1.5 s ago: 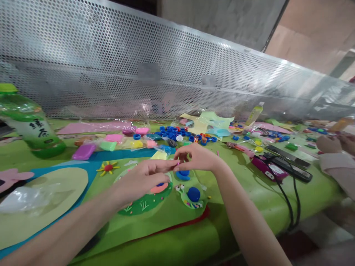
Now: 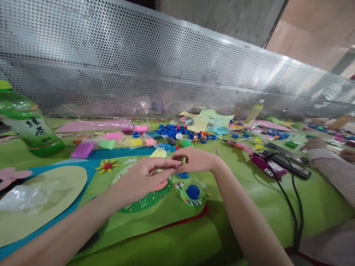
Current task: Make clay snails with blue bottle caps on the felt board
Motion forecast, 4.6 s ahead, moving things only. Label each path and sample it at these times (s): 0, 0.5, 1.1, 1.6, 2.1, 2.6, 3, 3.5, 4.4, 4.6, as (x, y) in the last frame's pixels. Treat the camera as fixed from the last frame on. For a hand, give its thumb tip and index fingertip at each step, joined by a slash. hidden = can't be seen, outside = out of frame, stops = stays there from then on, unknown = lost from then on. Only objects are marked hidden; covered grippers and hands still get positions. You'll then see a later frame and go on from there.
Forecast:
small pink-purple clay piece: (176, 167) (171, 166) (167, 165) (168, 165) (168, 162) (171, 161) (173, 161) (175, 161) stops
left hand: (177, 170)/(182, 164) (171, 162)/(173, 163) (168, 159)/(169, 164) (169, 158)/(168, 162) (168, 155)/(166, 159) (172, 161)/(176, 160) (172, 161)/(179, 161) (172, 160)/(177, 163) (170, 158)/(173, 153) (172, 158)/(177, 160)
right hand: (173, 172)/(172, 170) (172, 181)/(163, 161) (173, 167)/(168, 165) (170, 168)/(167, 165) (169, 166)/(171, 165) (171, 166)/(173, 165) (171, 168)/(170, 167) (168, 172)/(165, 166) (175, 164)/(171, 158) (169, 170)/(166, 165)

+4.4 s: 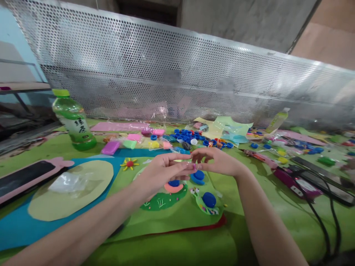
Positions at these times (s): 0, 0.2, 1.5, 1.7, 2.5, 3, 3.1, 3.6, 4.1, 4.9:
small pink-purple clay piece: (195, 166) (195, 167) (193, 169) (187, 165) (188, 163) (187, 162) (188, 162) (188, 161) (189, 162) (190, 164)
left hand: (191, 161)/(192, 157) (192, 162)/(196, 164) (193, 168)/(193, 164) (188, 161)/(190, 161) (189, 159)/(191, 159) (189, 158)/(191, 158) (190, 159)/(190, 158) (191, 161)/(187, 158) stops
right hand: (193, 168)/(189, 161) (187, 173)/(184, 167) (190, 172)/(184, 159) (187, 178)/(182, 159) (190, 165)/(185, 158) (192, 160)/(188, 162) (192, 160)/(188, 162) (193, 160)/(188, 162) (191, 168)/(186, 162) (192, 170)/(189, 165)

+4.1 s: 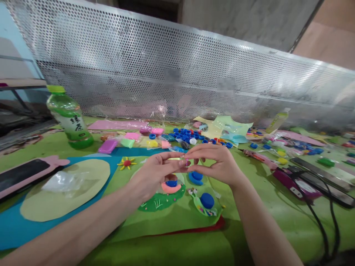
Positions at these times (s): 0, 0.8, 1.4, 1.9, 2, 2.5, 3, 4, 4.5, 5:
small pink-purple clay piece: (187, 163) (188, 164) (188, 168) (184, 164) (187, 162) (193, 170) stops
left hand: (188, 161)/(186, 158) (189, 160)/(186, 155) (189, 167)/(186, 159) (186, 165)/(183, 165) (188, 164)/(185, 165) (194, 169)/(192, 170) (194, 169)/(191, 170) (197, 169)/(195, 171) (190, 163)/(191, 149) (178, 174)/(187, 154)
right hand: (188, 169)/(183, 162) (189, 171)/(187, 165) (191, 173)/(184, 169) (200, 153)/(196, 152) (203, 150)/(199, 150) (203, 150)/(200, 153) (202, 150)/(200, 155) (203, 149)/(202, 156) (204, 148)/(203, 155) (200, 155)/(199, 160)

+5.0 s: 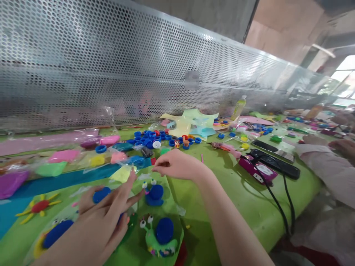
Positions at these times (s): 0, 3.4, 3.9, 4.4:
right hand: (154, 170)/(156, 175) (180, 151)/(182, 148) (176, 144)/(177, 143) (191, 137)/(196, 146)

